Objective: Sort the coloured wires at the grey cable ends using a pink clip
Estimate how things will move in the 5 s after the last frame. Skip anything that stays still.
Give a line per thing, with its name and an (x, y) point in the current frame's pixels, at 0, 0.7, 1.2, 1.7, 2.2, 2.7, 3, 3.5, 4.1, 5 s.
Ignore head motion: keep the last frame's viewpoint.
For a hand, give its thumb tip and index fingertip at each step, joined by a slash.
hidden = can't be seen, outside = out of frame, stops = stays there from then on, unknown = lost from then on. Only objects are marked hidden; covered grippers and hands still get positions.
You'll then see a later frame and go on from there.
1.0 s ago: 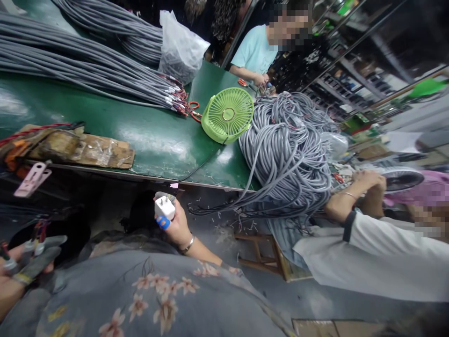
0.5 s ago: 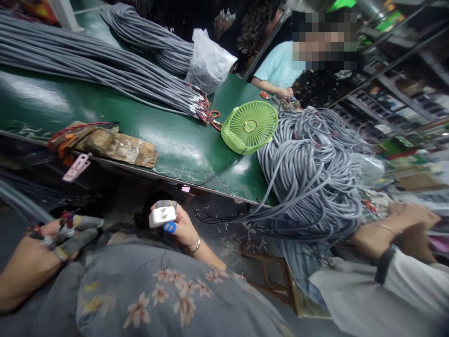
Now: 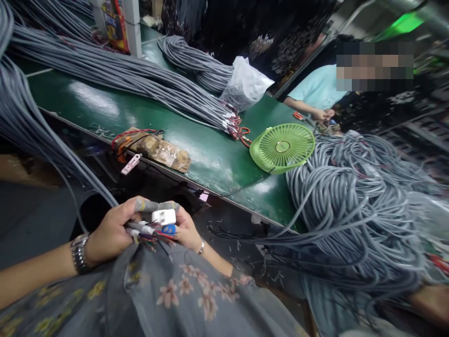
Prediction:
white plug-in charger: (163, 217) (153, 208) stops
bunch of grey cables with coloured wire ends: hidden (133, 207) (138, 207) (136, 209) (137, 207) (137, 202) (134, 199) (131, 199) (131, 198) (130, 194)
right hand: (160, 232)/(158, 211) (148, 227)/(151, 201) (147, 221)/(151, 202) (152, 219)/(153, 206) (155, 217)/(152, 205) (151, 212)/(150, 204) (149, 209)/(150, 203) (151, 208)/(150, 202) (149, 209)/(148, 204) (150, 216)/(145, 206)

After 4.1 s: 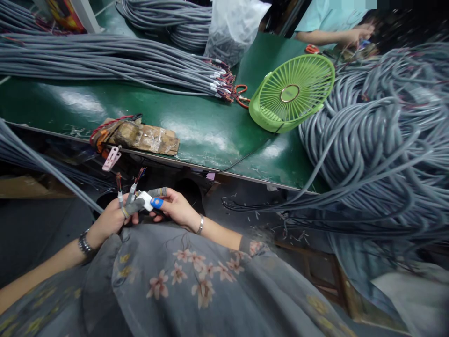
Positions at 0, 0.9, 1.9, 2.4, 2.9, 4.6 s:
white plug-in charger: (146, 200) (147, 201) (214, 141) hidden hidden hidden
bunch of grey cables with coloured wire ends: (127, 195) (118, 192) (135, 218) outside (57, 221) (191, 51)
coiled black cord: hidden hidden hidden (117, 219) (140, 205) hidden
left hand: (148, 202)/(140, 208) (141, 191)/(135, 210) (152, 222)/(141, 225) (51, 240)/(89, 217) (116, 222)/(121, 206) (162, 68)/(158, 65)
right hand: (144, 203)/(147, 196) (145, 209)/(143, 200) (208, 156)/(214, 128) (111, 223)/(102, 197) (107, 230)/(115, 212) unknown

